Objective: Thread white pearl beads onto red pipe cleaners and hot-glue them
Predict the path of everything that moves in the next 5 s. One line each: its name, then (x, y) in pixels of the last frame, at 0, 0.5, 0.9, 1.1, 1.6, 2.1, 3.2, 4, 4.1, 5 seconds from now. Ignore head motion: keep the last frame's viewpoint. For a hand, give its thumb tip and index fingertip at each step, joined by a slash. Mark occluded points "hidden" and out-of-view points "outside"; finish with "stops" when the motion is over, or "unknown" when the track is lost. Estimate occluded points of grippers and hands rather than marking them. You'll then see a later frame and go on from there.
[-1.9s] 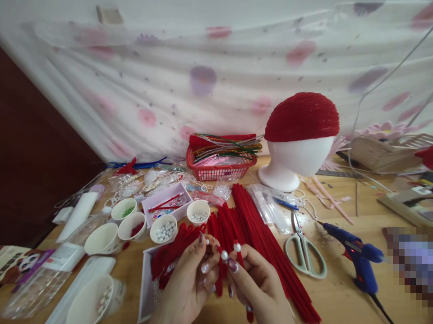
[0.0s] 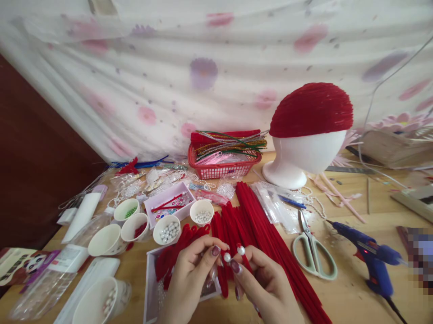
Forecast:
red pipe cleaner with pearl tips: (238, 265) (238, 265) (243, 263) (244, 261) (237, 267) (223, 275) (225, 276) (227, 272) (226, 274) (224, 268)
small white pearl bead: hidden hidden hidden hidden (224, 259) (210, 270) (213, 271) (214, 264) (212, 266) (210, 260)
small white pearl bead: hidden hidden hidden hidden hidden (210, 243) hidden (221, 248) (220, 250) (219, 246)
left hand: (221, 244)/(225, 252) (226, 250)/(229, 253) (229, 246)/(234, 250) (232, 247)/(236, 251) (216, 236)/(211, 221) (210, 230)/(221, 216) (221, 237)/(225, 229) (218, 237)/(229, 246) (219, 238)/(228, 241) (217, 238)/(223, 249)
right hand: (232, 259)/(233, 278) (231, 259)/(237, 280) (240, 260)/(237, 274) (241, 260)/(238, 276) (241, 253)/(235, 270) (222, 254)/(218, 274) (225, 255)/(220, 273) (226, 255)/(223, 276) (226, 256)/(223, 277) (223, 254)/(217, 262)

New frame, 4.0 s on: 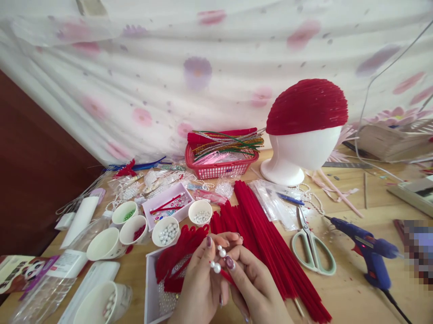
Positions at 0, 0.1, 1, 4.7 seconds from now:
blue hot glue gun: (368, 246) (368, 246) (368, 246) (396, 278)
right hand: (224, 255)/(222, 276) (224, 255)/(222, 276) (222, 253)/(216, 262) (387, 262)/(367, 278)

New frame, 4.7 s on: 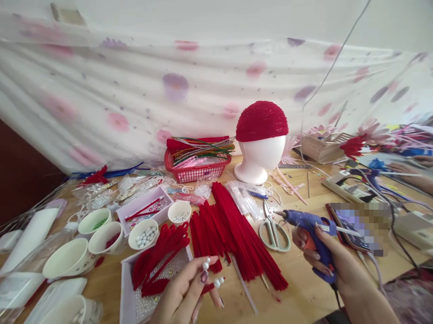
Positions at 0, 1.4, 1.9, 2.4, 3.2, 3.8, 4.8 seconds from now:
blue hot glue gun: (314, 232) (252, 258) hidden hidden (243, 254) (245, 256) (240, 256)
right hand: (309, 223)/(303, 240) (272, 268)/(254, 279) unknown

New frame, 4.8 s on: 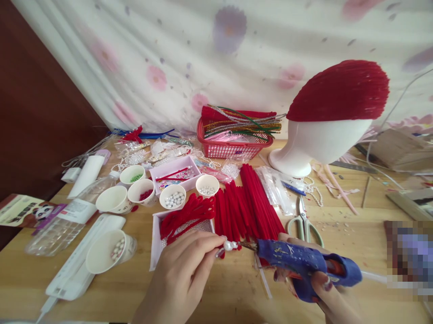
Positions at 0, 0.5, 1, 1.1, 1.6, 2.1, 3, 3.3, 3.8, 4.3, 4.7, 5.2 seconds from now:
right hand: (315, 274)/(277, 251) (315, 277)/(276, 274) (316, 273)/(278, 268) (314, 268)/(279, 269) (315, 274)/(288, 283) (312, 269)/(283, 246) (320, 274)/(289, 288) (320, 276)/(286, 283) (317, 271)/(282, 259) (317, 278)/(284, 255) (317, 275)/(281, 266) (320, 276)/(284, 272)

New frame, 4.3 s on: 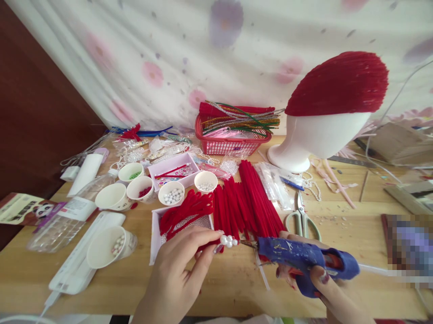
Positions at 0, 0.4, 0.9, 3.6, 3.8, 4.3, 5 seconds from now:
red pipe cleaner with pearl tips: (216, 244) (217, 243) (218, 243) (247, 233) (235, 237) (240, 234) (227, 223)
blue hot glue gun: (306, 259) (306, 260) (309, 258) (342, 221) stops
small white pearl bead: hidden hidden hidden (239, 215) (227, 223) (227, 219) (211, 215)
small white pearl bead: hidden hidden hidden (252, 219) (239, 221) (244, 215) (231, 207)
left hand: (208, 241)/(223, 239) (208, 240)/(223, 239) (208, 241)/(224, 240) (257, 232)/(246, 228) (245, 237)/(237, 239) (194, 231)/(199, 225) (196, 220)/(197, 233)
right hand: (312, 268)/(280, 248) (311, 265)/(277, 258) (314, 266)/(280, 263) (268, 264)/(264, 256) (235, 245)/(227, 240) (238, 234)/(235, 239) (219, 220)/(219, 234)

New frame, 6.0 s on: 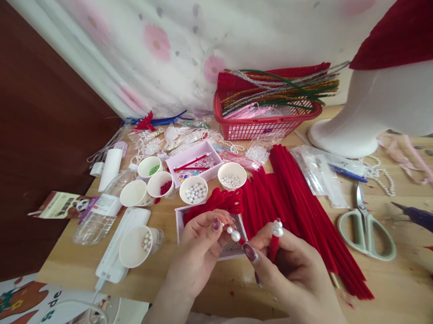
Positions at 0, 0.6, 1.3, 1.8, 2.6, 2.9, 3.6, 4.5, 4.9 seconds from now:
red pipe cleaner with pearl tips: (262, 250) (260, 250) (260, 253) (262, 254) (267, 261) (268, 262) (268, 264) (268, 256) (255, 248)
small white pearl bead: (230, 230) (229, 230) (230, 232) (231, 233) (234, 237) (234, 239) (235, 242) (235, 239) (230, 233)
small white pearl bead: (278, 224) (275, 223) (274, 224) (277, 225) (283, 231) (283, 231) (281, 231) (282, 223) (262, 223)
tiny pearl bead: (223, 224) (223, 225) (225, 228) (225, 229) (227, 231) (230, 235) (231, 240) (232, 237) hidden
left hand: (227, 220)/(227, 225) (227, 221)/(226, 226) (227, 224)/(227, 229) (226, 220)/(225, 223) (228, 224)/(228, 231) (230, 228)/(230, 235) (233, 232)/(233, 239) (232, 230)/(234, 235) (227, 224)/(230, 232)
right hand: (243, 248)/(253, 266) (242, 248)/(251, 265) (243, 250)/(252, 268) (245, 249)/(252, 266) (248, 256)/(255, 272) (247, 260)/(256, 276) (248, 260)/(258, 275) (251, 247)/(253, 265) (243, 245)/(235, 257)

